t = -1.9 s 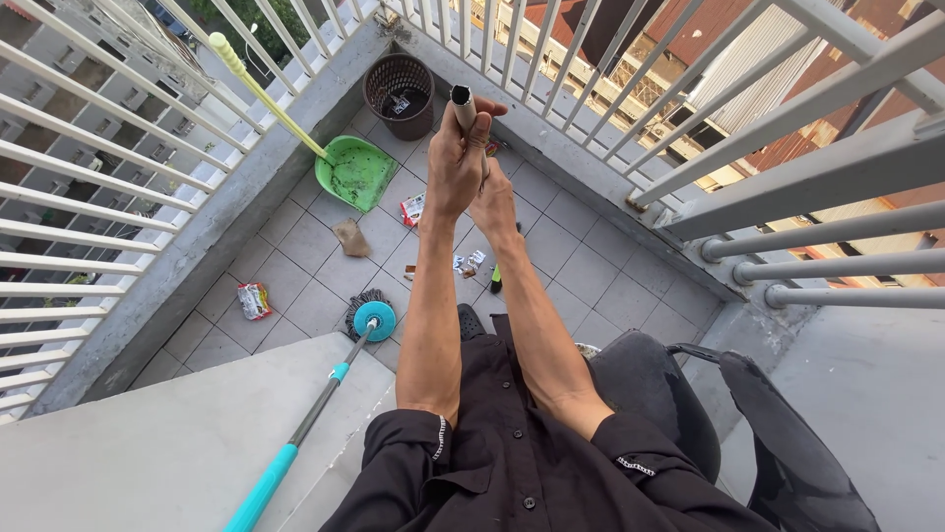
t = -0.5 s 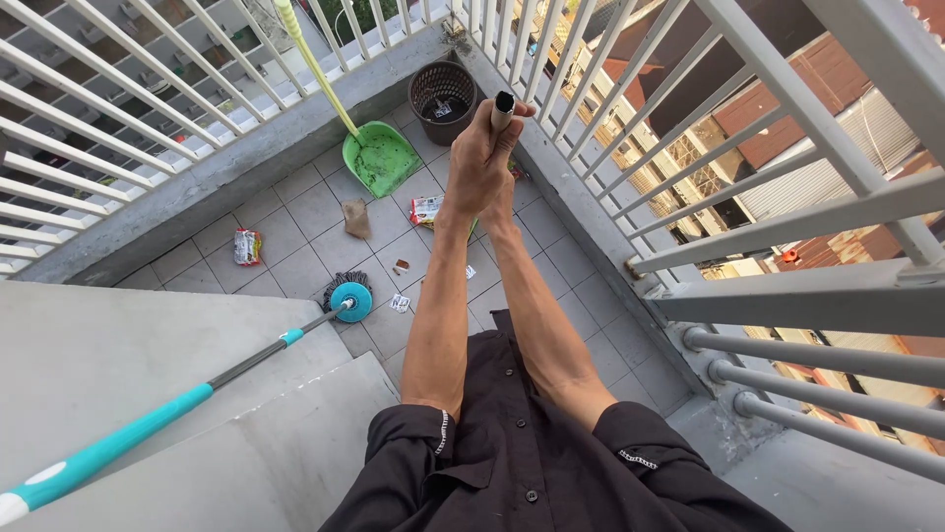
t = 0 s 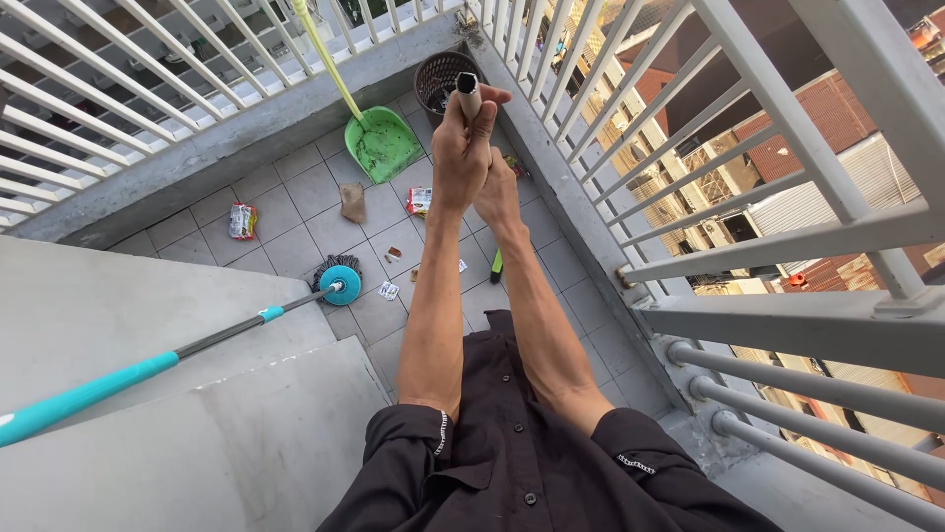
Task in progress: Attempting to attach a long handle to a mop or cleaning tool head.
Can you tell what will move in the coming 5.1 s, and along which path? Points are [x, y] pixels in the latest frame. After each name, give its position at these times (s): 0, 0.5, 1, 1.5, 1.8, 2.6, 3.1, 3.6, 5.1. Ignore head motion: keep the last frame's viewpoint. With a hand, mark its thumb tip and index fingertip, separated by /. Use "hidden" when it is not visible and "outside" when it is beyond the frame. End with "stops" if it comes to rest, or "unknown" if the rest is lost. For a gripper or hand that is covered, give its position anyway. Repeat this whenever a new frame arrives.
broom with pale handle and green head: [471, 105] [458, 133] [445, 122] [420, 123] [421, 122] [390, 145] [367, 179] [341, 225] [271, 334]
left hand: [489, 103]/[497, 98] [469, 124]/[482, 120] [457, 111]/[467, 109] [432, 116]/[441, 111] [432, 115]/[442, 111] [398, 132]/[400, 128] [373, 175]/[362, 159] [354, 231]/[342, 220] [313, 346]/[317, 347]
right hand: [466, 167]/[478, 165] [471, 182]/[479, 180] [456, 171]/[466, 170] [429, 180]/[443, 174] [423, 179]/[436, 167] [388, 205]/[392, 182] [377, 240]/[379, 224] [358, 257]/[360, 252] [255, 367]/[259, 358]

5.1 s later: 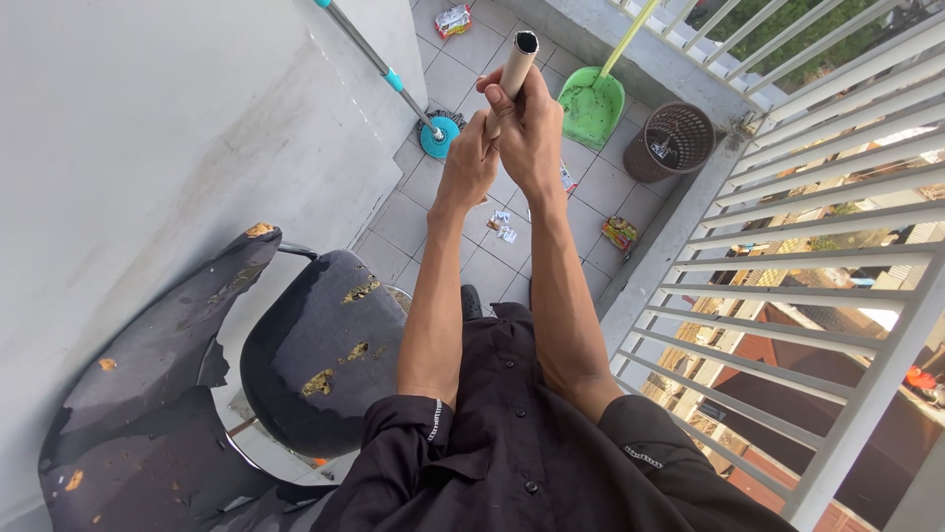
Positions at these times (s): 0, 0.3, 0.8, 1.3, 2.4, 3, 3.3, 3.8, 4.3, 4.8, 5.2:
broom with pale handle and green head: [511, 80] [502, 89] [491, 106] [480, 105] [494, 96] [493, 96] [489, 93] [491, 92] [495, 96] stops
left hand: [501, 128]/[497, 132] [491, 128]/[490, 130] [483, 139]/[478, 135] [481, 147]/[471, 143] [486, 145]/[481, 142] [490, 140]/[483, 141] [487, 140]/[480, 138] [485, 138]/[478, 146] [492, 145]/[487, 156] [494, 143]/[493, 152] [496, 144]/[497, 158]
right hand: [487, 83]/[493, 82] [482, 92]/[484, 90] [466, 97]/[465, 100] [454, 95]/[464, 88] [459, 74]/[470, 99] [457, 76]/[469, 100] [450, 73]/[471, 102] [452, 75]/[470, 101] [453, 81]/[474, 110] [453, 80]/[469, 114] [451, 85]/[467, 118]

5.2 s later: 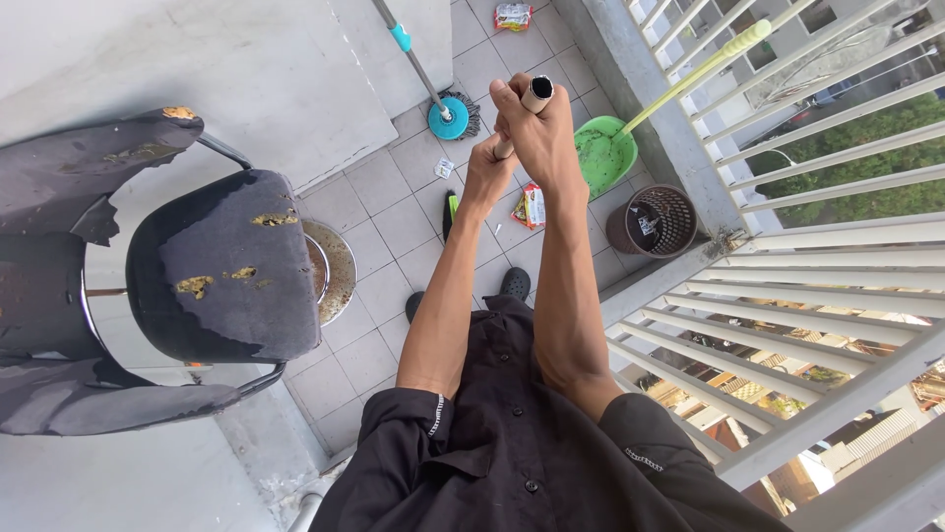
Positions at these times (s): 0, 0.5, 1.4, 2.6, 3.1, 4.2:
broom with pale handle and green head: [533, 102] [519, 105] [521, 99] [484, 110] [491, 107] [509, 116]
left hand: [523, 145]/[521, 160] [520, 144]/[516, 159] [506, 140]/[507, 151] [501, 144]/[496, 164] [507, 144]/[498, 171] [517, 153]/[504, 178]
right hand: [496, 81]/[504, 118] [485, 85]/[502, 119] [476, 79]/[494, 121] [444, 96]/[469, 128] [451, 93]/[480, 127] [471, 98]/[492, 132]

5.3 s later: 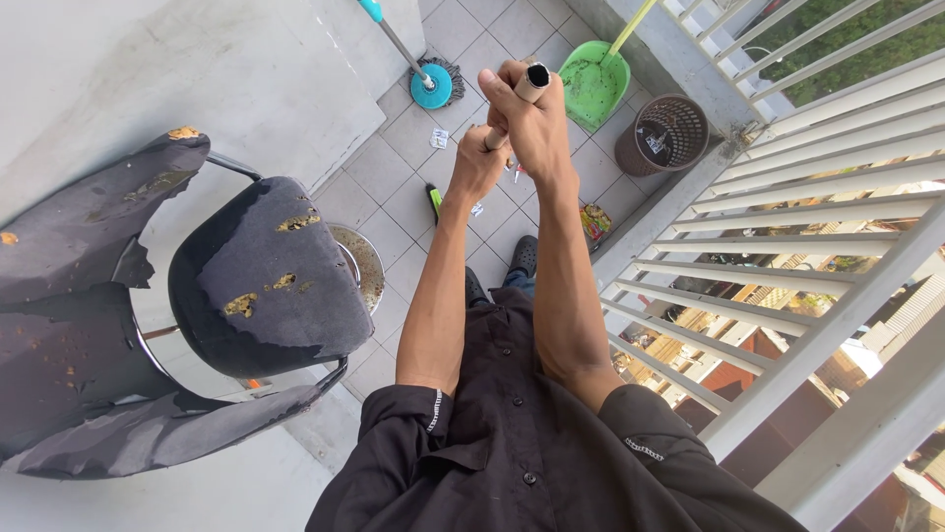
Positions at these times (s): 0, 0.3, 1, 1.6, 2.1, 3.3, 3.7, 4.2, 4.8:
broom with pale handle and green head: [527, 90] [515, 89] [526, 91] [536, 82] [533, 64] [562, 45] [567, 34] [568, 29] [566, 24]
left hand: [513, 136]/[506, 157] [514, 131]/[497, 154] [521, 128]/[505, 151] [507, 111]/[502, 130] [508, 101]/[500, 118] [534, 90]/[530, 100] [538, 79]/[541, 92] [540, 72]/[543, 84] [530, 66]/[529, 78]
right hand: [485, 70]/[507, 111] [473, 72]/[499, 108] [486, 72]/[502, 107] [498, 50]/[513, 97] [501, 25]/[511, 77] outside/[544, 52] outside/[539, 40] outside/[544, 33] outside/[543, 34]

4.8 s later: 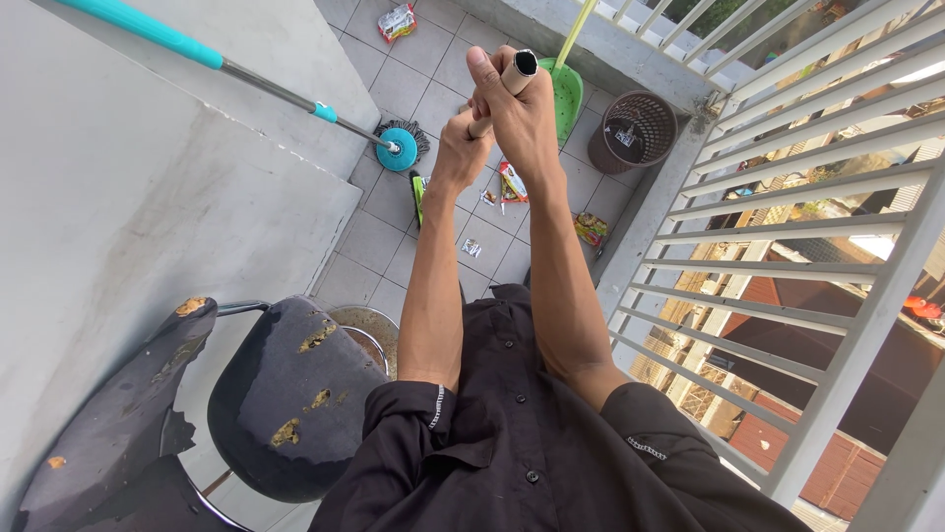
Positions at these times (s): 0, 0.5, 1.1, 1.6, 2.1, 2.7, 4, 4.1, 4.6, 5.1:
broom with pale handle and green head: [512, 80] [493, 92] [536, 79] [559, 74] [548, 67] [529, 76] [546, 68] [544, 68] [543, 68] [519, 78]
left hand: [492, 120]/[495, 129] [474, 128]/[474, 142] [513, 117]/[523, 121] [537, 115]/[541, 123] [524, 110]/[522, 126] [506, 119]/[501, 131] [525, 105]/[527, 121] [525, 103]/[527, 120] [523, 110]/[525, 114] [502, 117]/[503, 112]
right hand: [475, 51]/[492, 100] [459, 64]/[473, 109] [509, 48]/[512, 91] [534, 42]/[534, 84] [524, 36]/[525, 83] [509, 49]/[508, 83] [522, 48]/[526, 76] [519, 49]/[523, 77] [519, 50]/[521, 72] [491, 63]/[501, 92]

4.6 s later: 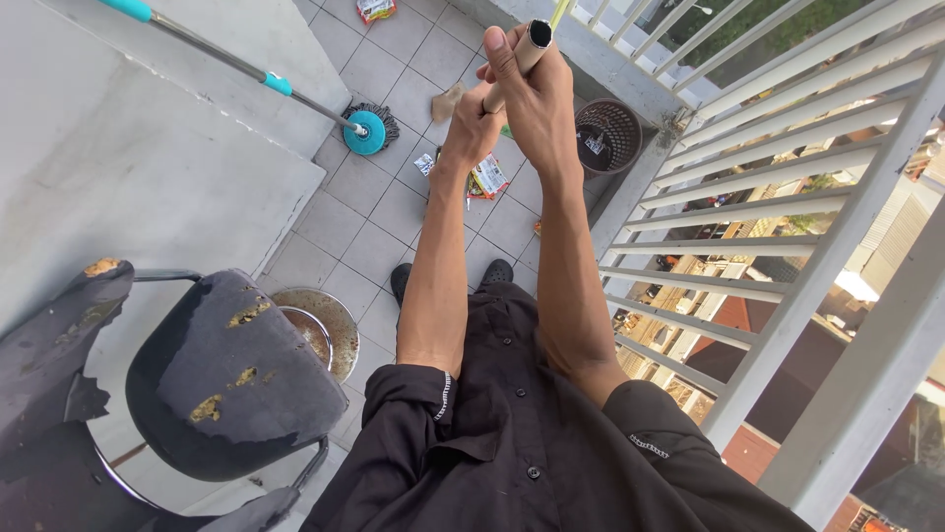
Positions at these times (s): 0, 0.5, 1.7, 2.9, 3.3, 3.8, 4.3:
broom with pale handle and green head: [523, 58] [498, 66] [411, 112] [395, 113] [391, 117] [396, 118] [398, 121]
left hand: [504, 100]/[506, 104] [482, 106]/[484, 101] [417, 153]/[422, 158] [411, 147]/[417, 152] [411, 144]/[417, 157] [397, 140]/[409, 143] [399, 133]/[405, 129]
right hand: [494, 36]/[498, 60] [465, 48]/[476, 79] [352, 106]/[384, 145] [332, 112]/[374, 146] [326, 114]/[370, 149] [332, 111]/[379, 147] [337, 115]/[378, 151]

